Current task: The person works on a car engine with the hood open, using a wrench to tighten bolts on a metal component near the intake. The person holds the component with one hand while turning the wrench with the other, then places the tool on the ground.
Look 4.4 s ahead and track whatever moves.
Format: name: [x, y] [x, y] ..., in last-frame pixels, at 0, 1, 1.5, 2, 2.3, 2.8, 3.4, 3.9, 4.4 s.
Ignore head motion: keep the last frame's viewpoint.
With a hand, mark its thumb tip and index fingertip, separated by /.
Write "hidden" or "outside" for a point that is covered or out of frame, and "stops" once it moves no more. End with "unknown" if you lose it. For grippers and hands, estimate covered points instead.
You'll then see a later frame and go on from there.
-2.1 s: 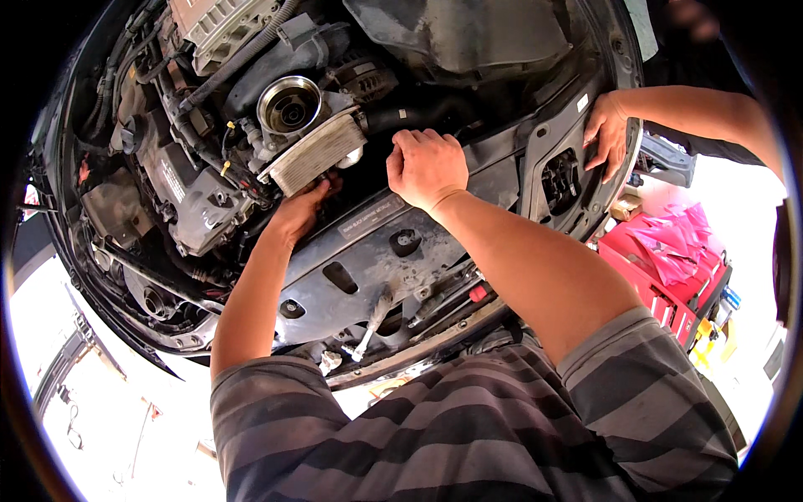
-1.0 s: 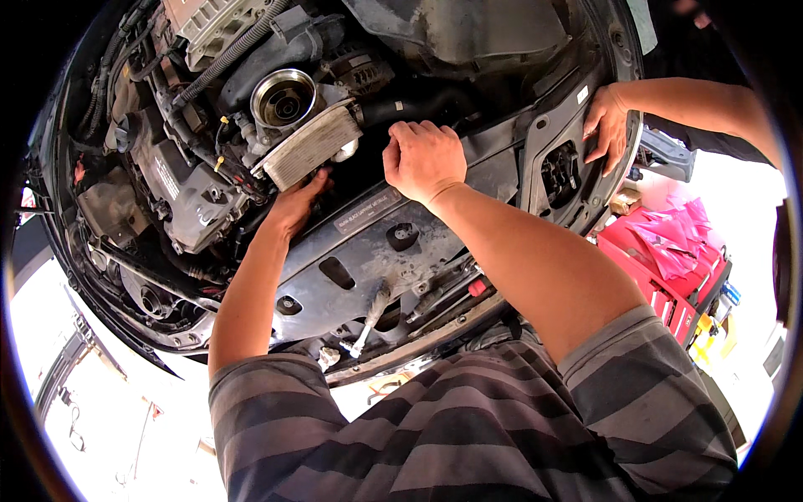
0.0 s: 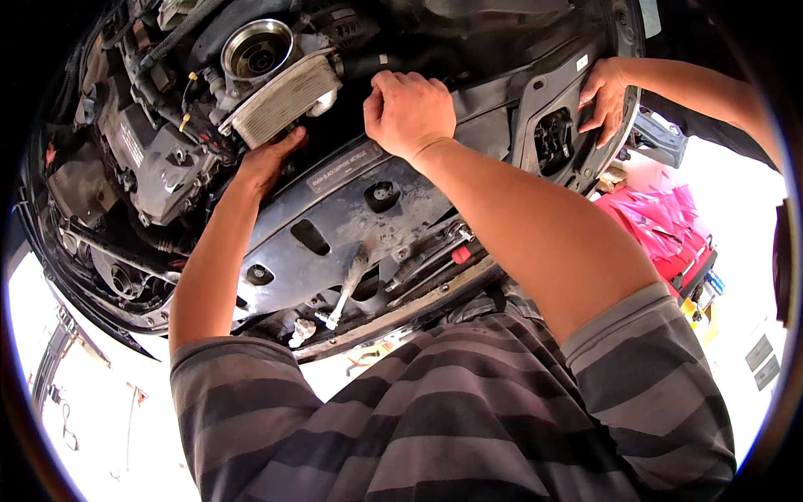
ratchet wrench with grey handle: [350, 285] [354, 273] [373, 325] [382, 326] [382, 313] [368, 116] [354, 122] [353, 106] [359, 104]
left hand: [298, 129]/[294, 116] [307, 118]/[311, 110] [304, 111]/[321, 109] [317, 114]/[320, 111] [310, 117]/[323, 111] [304, 112]/[316, 104] [308, 113]/[315, 109] [314, 115]/[316, 114] [315, 113]/[322, 118]
right hand: [377, 94]/[385, 94] [346, 311]/[338, 304] [362, 334]/[375, 318] [374, 335]/[379, 322] [376, 323]/[385, 310] [330, 145]/[345, 128] [324, 147]/[333, 137] [319, 144]/[321, 131] [315, 150]/[319, 131]

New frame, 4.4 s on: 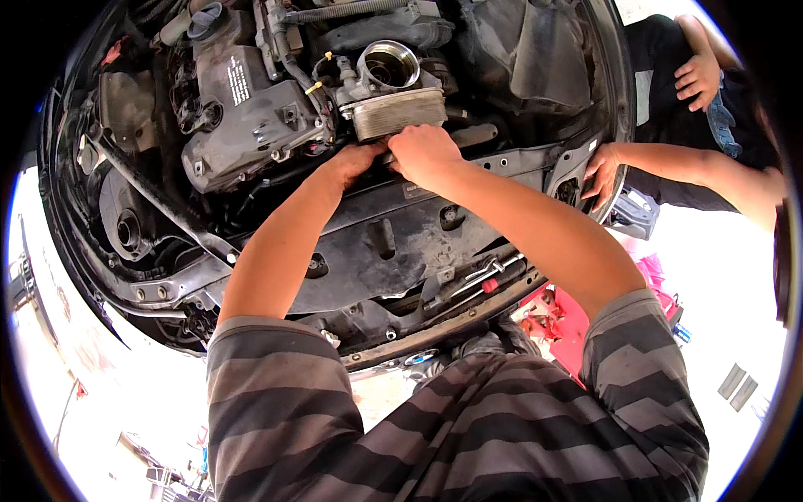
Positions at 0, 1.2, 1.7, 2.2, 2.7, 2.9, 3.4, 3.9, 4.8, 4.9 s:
ratchet wrench with grey handle: [454, 138] [454, 147] [449, 146] [447, 144] [424, 157] [427, 156] [430, 146] [424, 140] [435, 146] [434, 143]
left hand: [390, 139]/[386, 148] [384, 140]/[385, 143] [386, 145]/[391, 143] [382, 145]/[389, 145] [382, 146]/[386, 146] [377, 145]/[384, 141] [365, 140]/[371, 133] [359, 144]/[366, 137] [362, 148]/[370, 148] [362, 149]/[368, 150]
right hand: [396, 166]/[403, 152] [393, 165]/[405, 156] [400, 158]/[403, 160] [400, 165]/[409, 157] [422, 165]/[433, 150] [435, 164]/[457, 145] [442, 128]/[453, 134] [435, 117]/[446, 123] [459, 122]/[461, 132] [457, 117]/[460, 128]

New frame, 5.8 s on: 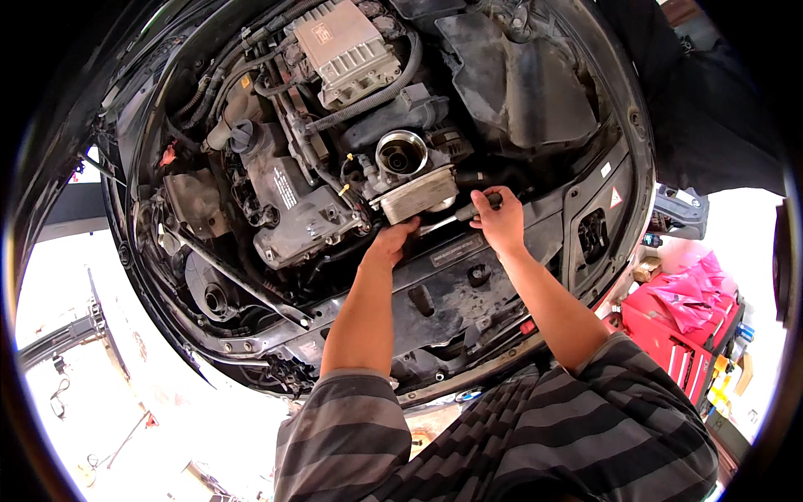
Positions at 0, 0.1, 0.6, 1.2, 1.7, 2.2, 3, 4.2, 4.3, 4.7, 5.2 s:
ratchet wrench with grey handle: [459, 215] [457, 215] [445, 213] [436, 208] [493, 270] [480, 356] [468, 358] stops
right hand: [475, 193]/[481, 197] [471, 192]/[478, 196] [455, 196]/[467, 193] [427, 199]/[445, 193] [534, 255]/[532, 258] [496, 341]/[497, 333] [495, 354]/[494, 344] [497, 184]/[496, 177] stops

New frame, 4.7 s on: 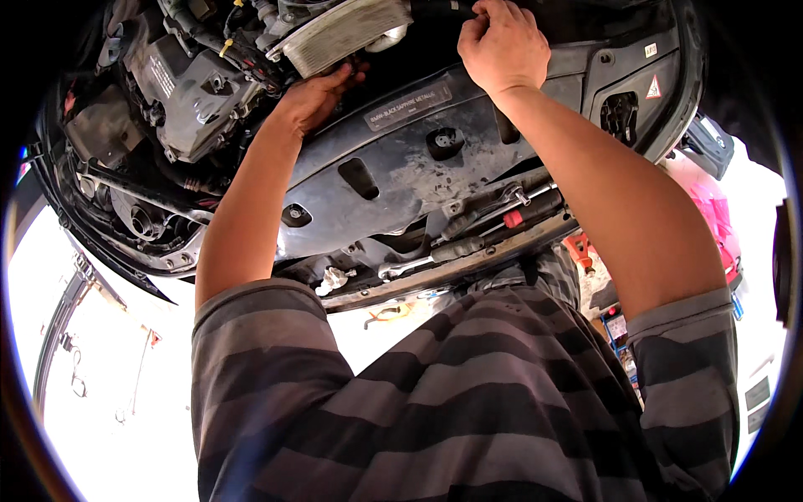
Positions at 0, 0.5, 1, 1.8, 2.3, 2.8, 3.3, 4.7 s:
left hand: [351, 61]/[358, 58] [352, 60]/[357, 50] [353, 60]/[355, 53] [358, 60]/[352, 53] [349, 60]/[358, 52] [349, 63]/[352, 58] [335, 77]/[338, 72] [307, 65]/[310, 82]
right hand: [483, 20]/[487, 13] [481, 18]/[486, 15] [479, 21]/[485, 17] [478, 22]/[478, 14] [479, 22]/[477, 17] [481, 22]/[478, 16] [474, 24]/[476, 18] [306, 83]/[295, 89]

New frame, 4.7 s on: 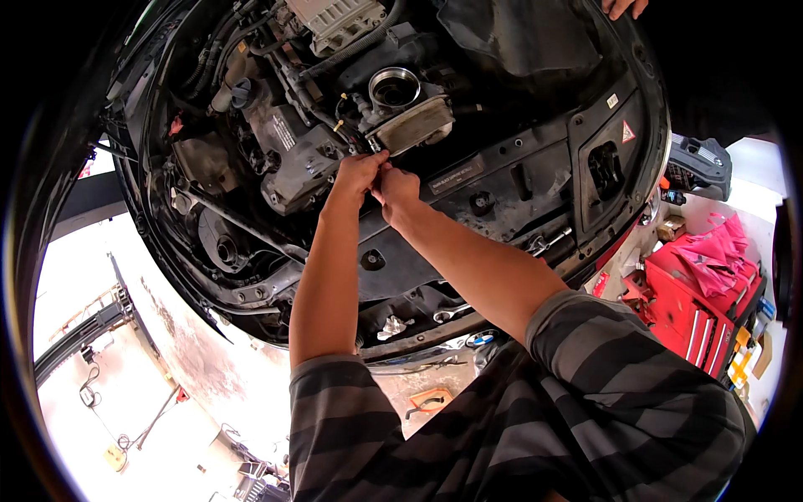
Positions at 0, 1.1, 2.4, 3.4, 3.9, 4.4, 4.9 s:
black and chrome socket driver: [376, 153] [377, 156] [377, 166] [379, 164] [438, 145] [464, 124] [471, 130]
left hand: [386, 151]/[387, 164] [380, 153]/[383, 171] [377, 147]/[378, 159] [380, 147]/[379, 159] [431, 141]/[445, 150] [421, 153]/[422, 164] [401, 141]/[407, 146]
right hand: [385, 164]/[377, 168] [390, 164]/[377, 172] [393, 161]/[378, 169] [390, 165]/[379, 170] [436, 160]/[431, 165] [473, 134]/[483, 135] [471, 137]/[479, 136]

